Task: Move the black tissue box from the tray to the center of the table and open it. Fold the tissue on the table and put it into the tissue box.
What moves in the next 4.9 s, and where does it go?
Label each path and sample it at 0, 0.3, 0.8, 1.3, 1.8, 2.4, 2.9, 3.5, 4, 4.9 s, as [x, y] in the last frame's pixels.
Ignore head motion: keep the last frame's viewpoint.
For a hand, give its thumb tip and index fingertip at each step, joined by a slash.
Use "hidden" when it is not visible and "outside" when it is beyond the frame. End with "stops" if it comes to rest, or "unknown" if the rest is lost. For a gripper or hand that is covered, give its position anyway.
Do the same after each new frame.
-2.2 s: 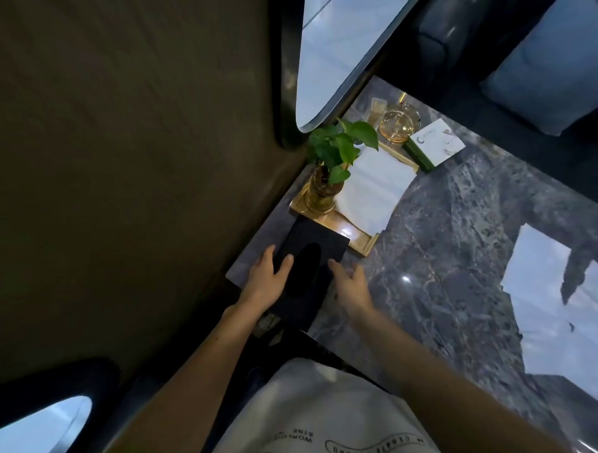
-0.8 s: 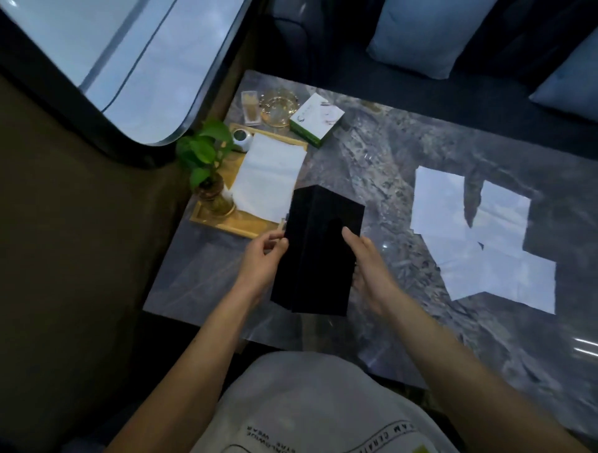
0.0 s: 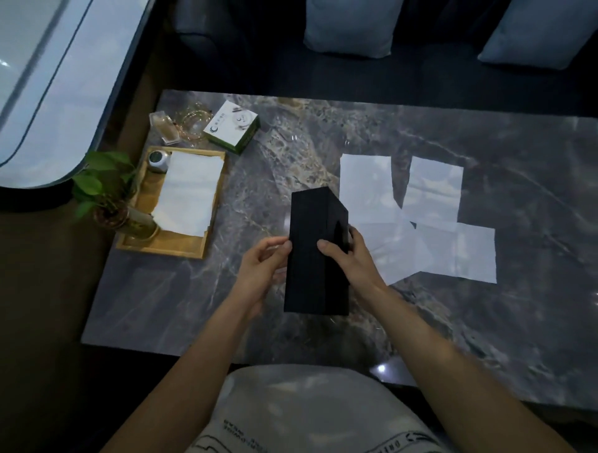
black tissue box: [318, 251] [308, 247] [297, 247] [301, 250] [303, 252] [293, 261] [287, 267] [317, 274] [309, 282] [305, 284]
left hand: [290, 244]/[292, 241] [289, 237]/[296, 238] [284, 245]/[275, 231] [264, 234]/[270, 221] [275, 246]/[275, 222] [271, 254]/[270, 233] [263, 267]/[260, 247] [261, 277]/[262, 257] [252, 275]/[257, 255] [253, 275]/[256, 256]
right hand: [316, 240]/[335, 225] [317, 238]/[321, 229] [292, 231]/[314, 213] [286, 239]/[332, 218] [284, 233]/[336, 214] [274, 235]/[330, 212] [300, 239]/[309, 224] [352, 238]/[333, 244] [360, 270]/[360, 261] [312, 287]/[329, 258]

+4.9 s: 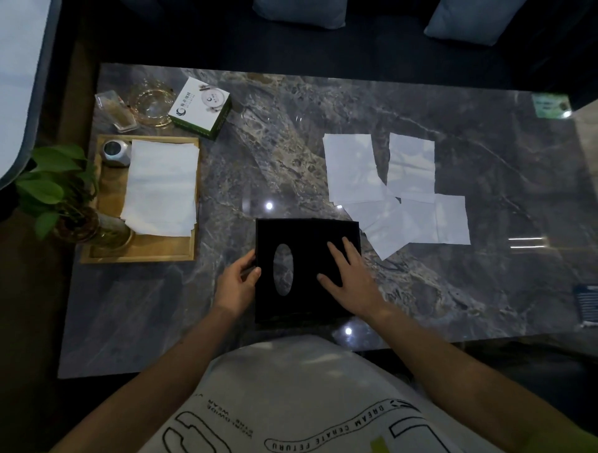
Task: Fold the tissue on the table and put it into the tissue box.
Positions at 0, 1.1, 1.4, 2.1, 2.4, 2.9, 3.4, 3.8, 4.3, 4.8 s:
white paper tissue: [352, 169] [352, 169] [353, 165] [354, 165] [356, 168] [361, 171] [348, 209] [335, 240] [312, 270] [314, 275]
left hand: [256, 270]/[254, 250] [327, 178]/[315, 171] [334, 169]/[324, 159] [334, 163]/[320, 158] [334, 163]/[325, 159] [339, 169]/[336, 159] [325, 208]/[327, 194] [311, 243]/[311, 227] [285, 266]/[286, 255] [283, 271]/[285, 264]
right hand: [320, 273]/[330, 242] [378, 175]/[384, 167] [374, 166]/[376, 160] [375, 154]/[379, 146] [374, 156]/[375, 151] [380, 165]/[380, 154] [366, 217]/[364, 199] [354, 240]/[355, 225] [335, 270]/[337, 251] [340, 271]/[339, 261]

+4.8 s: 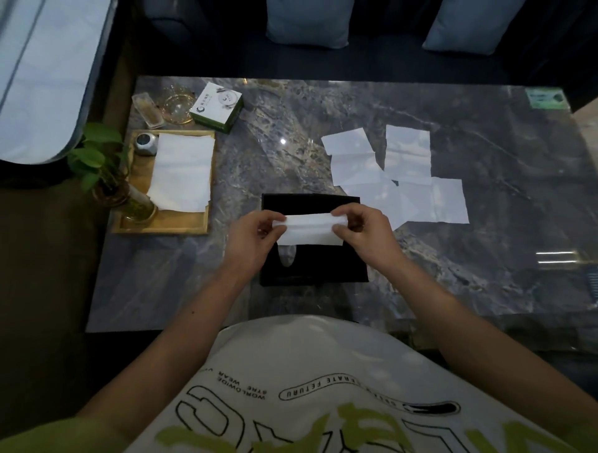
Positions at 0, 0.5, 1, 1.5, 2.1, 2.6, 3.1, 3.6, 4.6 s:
white paper tissue: [310, 229] [309, 230] [300, 234] [293, 237] [291, 235] [290, 236] [288, 236] [288, 235] [308, 235]
left hand: [282, 225]/[284, 220] [292, 234]/[286, 218] [282, 237]/[284, 236] [277, 242]/[273, 230] [281, 244]/[278, 239] [283, 251]/[277, 250] [287, 256]/[280, 240] [292, 243]/[290, 229] [343, 156]/[327, 154]
right hand: [334, 226]/[332, 216] [323, 212]/[321, 216] [312, 234]/[308, 225] [308, 229]/[306, 225] [306, 227]/[297, 216] [310, 228]/[299, 217] [308, 222]/[298, 215] [326, 227]/[327, 212] [376, 157]/[380, 151]

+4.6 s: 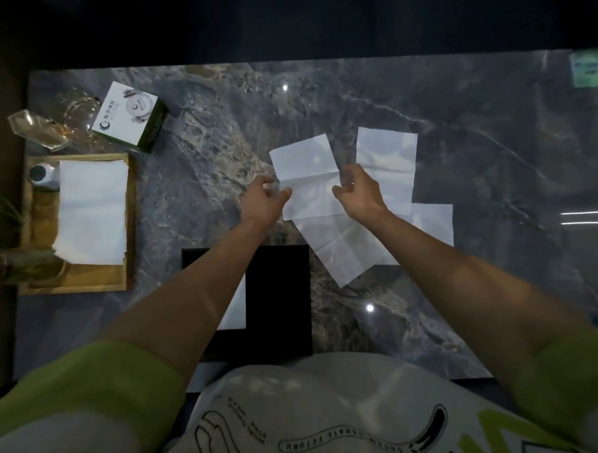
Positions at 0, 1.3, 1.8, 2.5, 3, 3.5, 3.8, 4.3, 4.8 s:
white paper tissue: [307, 177] [335, 170] [378, 171] [387, 172] [383, 173] [381, 175] [385, 177] [386, 176] [318, 215]
white paper tissue: [387, 170] [387, 170] [387, 170] [387, 170] [387, 170] [382, 176] [386, 178] [387, 176] [319, 215]
left hand: [289, 188]/[272, 182] [324, 156]/[318, 141] [368, 155]/[360, 143] [373, 160]/[359, 129] [367, 165]/[353, 150] [359, 171]/[352, 154] [369, 174]/[354, 159] [369, 179]/[353, 154] [279, 224]/[274, 195]
right hand: [334, 185]/[343, 173] [353, 166]/[351, 167] [398, 167]/[395, 159] [416, 167]/[415, 157] [411, 177]/[419, 165] [400, 170]/[407, 171] [400, 169]/[402, 168] [410, 174]/[407, 167] [334, 226]/[341, 195]

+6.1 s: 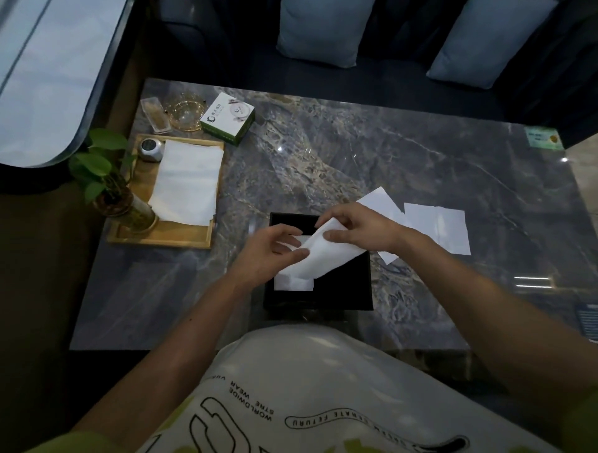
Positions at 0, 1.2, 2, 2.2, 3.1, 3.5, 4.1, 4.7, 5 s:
white paper tissue: [322, 250] [303, 260] [295, 260] [295, 260] [296, 261] [295, 260] [293, 267] stops
white paper tissue: [322, 250] [303, 260] [295, 259] stops
left hand: [306, 252]/[303, 237] [290, 265]/[288, 251] [292, 270]/[287, 267] [292, 272]/[287, 264] unknown
right hand: [326, 233]/[319, 228] [314, 253]/[316, 243] [312, 257]/[302, 232] [307, 261]/[302, 241] [311, 270]/[301, 253] [318, 257]/[303, 240] [401, 241]/[399, 225] [407, 218]/[405, 205] [401, 216]/[399, 208]

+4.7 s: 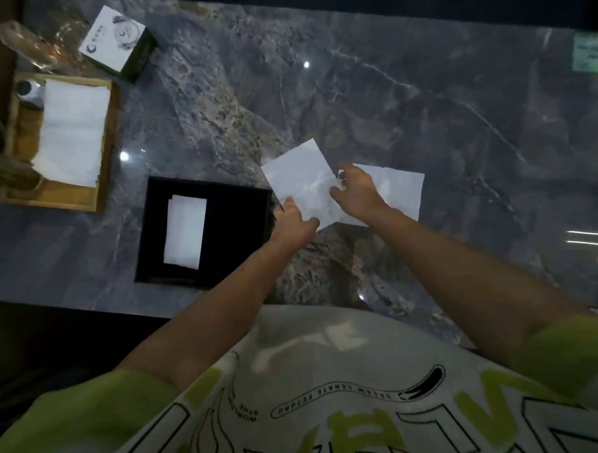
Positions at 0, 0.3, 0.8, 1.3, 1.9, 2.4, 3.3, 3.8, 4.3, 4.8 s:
white paper tissue: [304, 183] [305, 184] [301, 184] [319, 199] [320, 219] [225, 229] [155, 235] [148, 228] [167, 240] [175, 235]
left hand: [316, 217]/[293, 199] [313, 206]/[280, 192] [311, 197]/[281, 192] [310, 200]/[298, 196] [288, 207]/[297, 207] [185, 220]/[189, 211] [110, 220]/[137, 220] [129, 223]/[121, 206] [145, 237]/[156, 229] [158, 248]/[161, 233]
right hand: [328, 185]/[336, 165] [325, 181]/[330, 169] [322, 178]/[327, 174] [332, 183]/[329, 180] [342, 204]/[334, 191] [254, 224]/[248, 198] [196, 219]/[157, 230] [170, 211]/[153, 184] [186, 234]/[177, 226] [193, 221]/[188, 207]

